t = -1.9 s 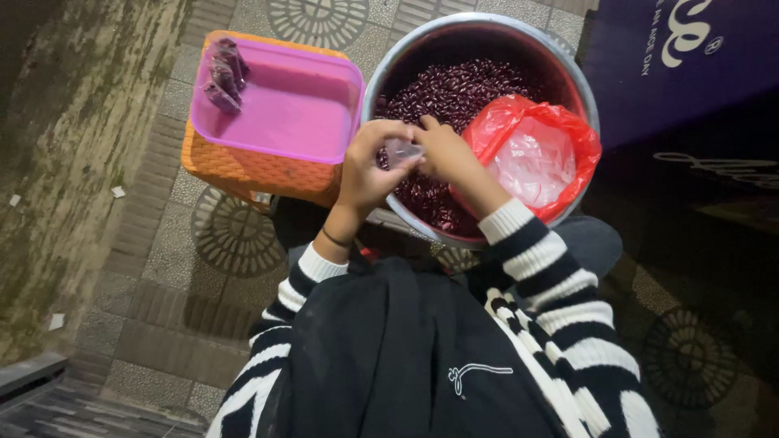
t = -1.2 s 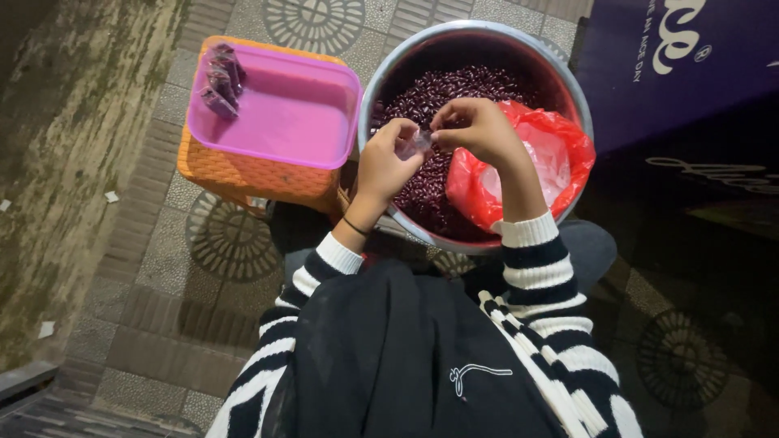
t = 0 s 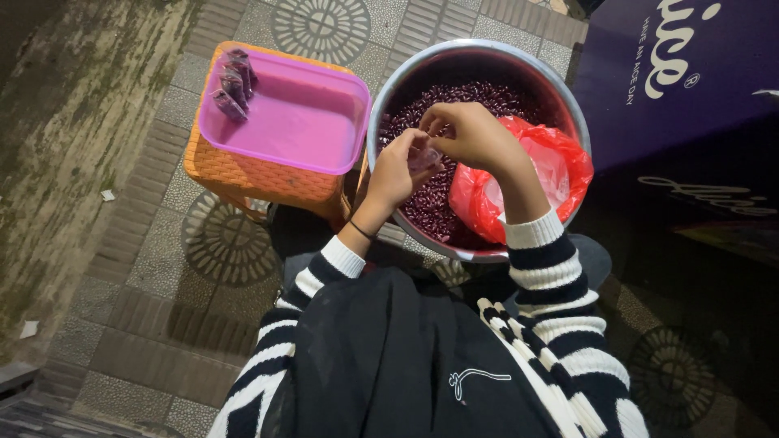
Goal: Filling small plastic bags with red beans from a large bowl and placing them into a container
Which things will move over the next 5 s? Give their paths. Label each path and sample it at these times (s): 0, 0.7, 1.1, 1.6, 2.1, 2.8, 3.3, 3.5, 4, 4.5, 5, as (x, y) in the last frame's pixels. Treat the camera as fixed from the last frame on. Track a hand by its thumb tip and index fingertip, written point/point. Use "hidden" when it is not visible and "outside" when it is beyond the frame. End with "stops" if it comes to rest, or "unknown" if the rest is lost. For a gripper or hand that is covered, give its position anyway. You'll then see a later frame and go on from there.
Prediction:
left hand: (443, 166)/(431, 140) (436, 165)/(424, 142) (430, 164)/(423, 143) (429, 163)/(421, 140) (430, 161)/(421, 141) (419, 162)/(416, 142) (430, 163)/(417, 142) stops
right hand: (433, 148)/(426, 129) (432, 156)/(429, 147) (431, 150)/(426, 135) (429, 156)/(424, 142) (451, 124)/(433, 109) (432, 143)/(430, 130) (427, 147)/(412, 134) (444, 134)/(418, 118) (429, 163)/(429, 155) (426, 150)/(423, 137) (439, 141)/(431, 130)

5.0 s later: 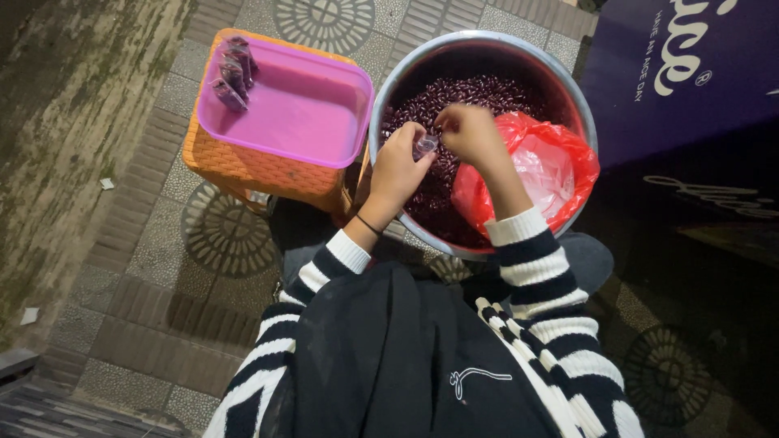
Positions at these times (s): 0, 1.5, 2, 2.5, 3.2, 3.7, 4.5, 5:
small clear plastic bag: (425, 146) (426, 147) (425, 147) (424, 146) (425, 146) (422, 146) (437, 142) (448, 139)
left hand: (434, 156)/(423, 136) (435, 157)/(423, 137) (435, 158)/(423, 137) (436, 158)/(423, 138) (434, 157)/(423, 136) (432, 154)/(423, 137) (429, 137)/(430, 133) (433, 152)/(437, 142)
right hand: (444, 135)/(436, 123) (437, 162)/(433, 145) (438, 152)/(439, 145) (431, 139)/(427, 127) (436, 160)/(437, 152) (433, 146)/(436, 132) (454, 142)/(449, 133) (465, 129)/(465, 125)

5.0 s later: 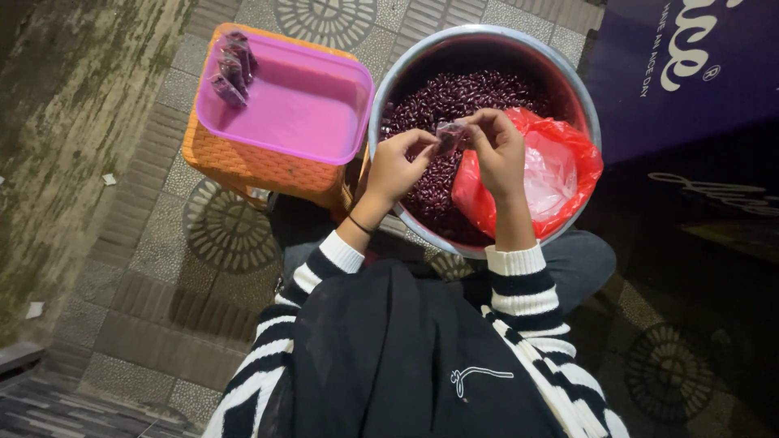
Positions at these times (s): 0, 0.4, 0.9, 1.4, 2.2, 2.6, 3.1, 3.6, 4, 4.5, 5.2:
small clear plastic bag: (449, 136) (451, 137) (453, 134) (446, 140) (241, 84) (215, 95) (223, 94) (220, 105) stops
left hand: (434, 149)/(438, 140) (444, 168)/(440, 113) (448, 162)/(437, 111) (438, 134)/(436, 129) (226, 77)/(225, 76) (198, 85)/(197, 87) (207, 84)/(204, 82) (197, 96)/(198, 92) (204, 99)/(206, 90) (201, 93)/(204, 84) (232, 55)/(222, 46)
right hand: (466, 127)/(466, 123) (471, 126)/(473, 121) (468, 122)/(470, 118) (462, 125)/(464, 121) (438, 148)/(433, 142) (431, 149)/(425, 145) (430, 150)/(424, 147) (428, 150)/(423, 149) (448, 145)/(439, 139) (499, 163)/(492, 158) (498, 164)/(491, 159)

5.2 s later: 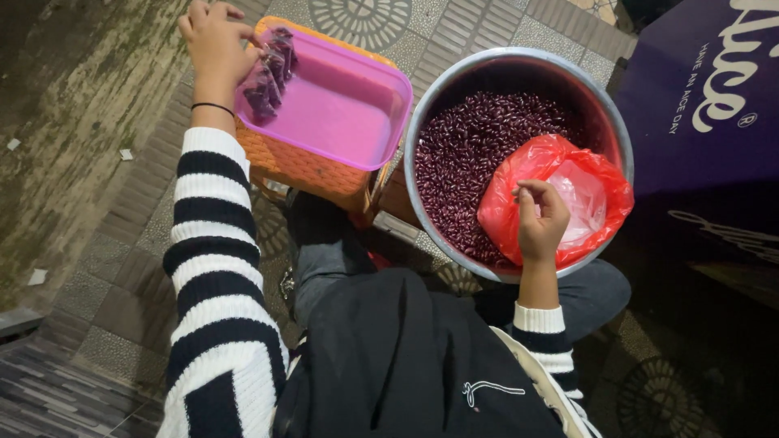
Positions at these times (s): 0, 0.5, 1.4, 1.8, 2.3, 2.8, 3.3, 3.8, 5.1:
small clear plastic bag: hidden hidden hidden hidden hidden (567, 219) (555, 222) (553, 216) (469, 245)
left hand: (268, 50)/(260, 40) (249, 55)/(254, 56) (238, 71)/(240, 64) (247, 80)/(236, 79) (235, 80)/(232, 73) (369, 160)/(379, 162) (528, 216)/(532, 204) (539, 205)/(538, 197) (492, 263)/(502, 240)
right hand: (526, 190)/(520, 185) (525, 191)/(519, 185) (522, 191)/(516, 184) (522, 192)/(516, 186) (598, 215)/(597, 202) (555, 222)/(573, 221) (580, 221)/(586, 223) (551, 228)/(582, 214) (479, 243)/(493, 213)

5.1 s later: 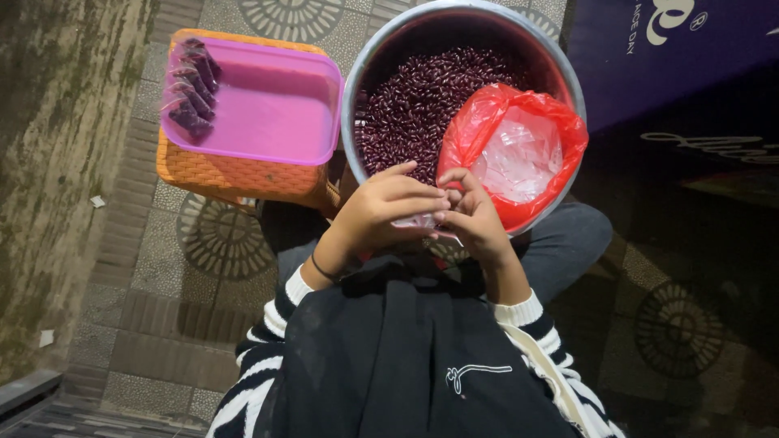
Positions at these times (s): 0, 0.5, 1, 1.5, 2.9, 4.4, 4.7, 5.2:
small clear plastic bag: (420, 219) (435, 212) (420, 211) (405, 215) (400, 146) stops
left hand: (440, 233)/(444, 207) (436, 218)/(434, 210) (426, 217)/(438, 186) (416, 229)/(417, 200) (409, 161)/(398, 137) (411, 155)/(399, 137) stops
right hand: (435, 214)/(443, 180) (433, 212)/(440, 174) (423, 211)/(425, 161) (410, 215)/(413, 152) (416, 142)/(412, 128) (414, 156)/(403, 145) (418, 162)/(418, 152) (417, 145)/(414, 132)

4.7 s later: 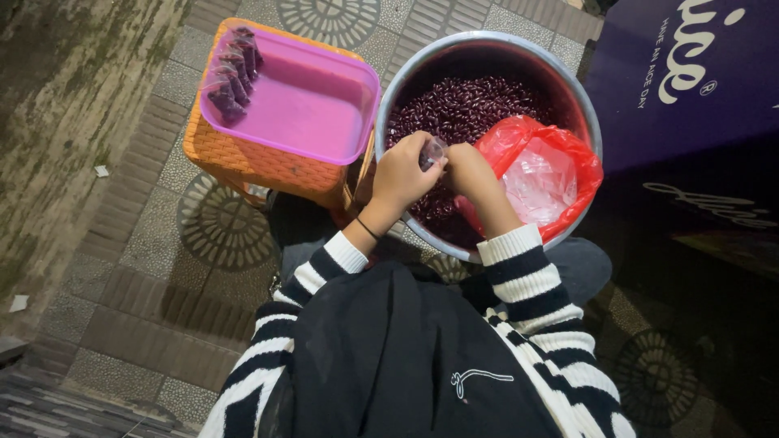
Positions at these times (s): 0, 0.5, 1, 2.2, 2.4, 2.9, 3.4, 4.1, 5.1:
small clear plastic bag: (432, 153) (432, 153) (434, 156) (435, 153) (435, 155) (433, 148) (427, 148) (448, 143) (439, 151)
right hand: (438, 177)/(439, 167) (444, 159)/(443, 147) (444, 152)/(441, 137) (454, 148)/(452, 134) (446, 153)/(444, 137) (463, 162)/(452, 147) (433, 187)/(435, 186) (440, 183)/(443, 178) (449, 159)/(455, 153)

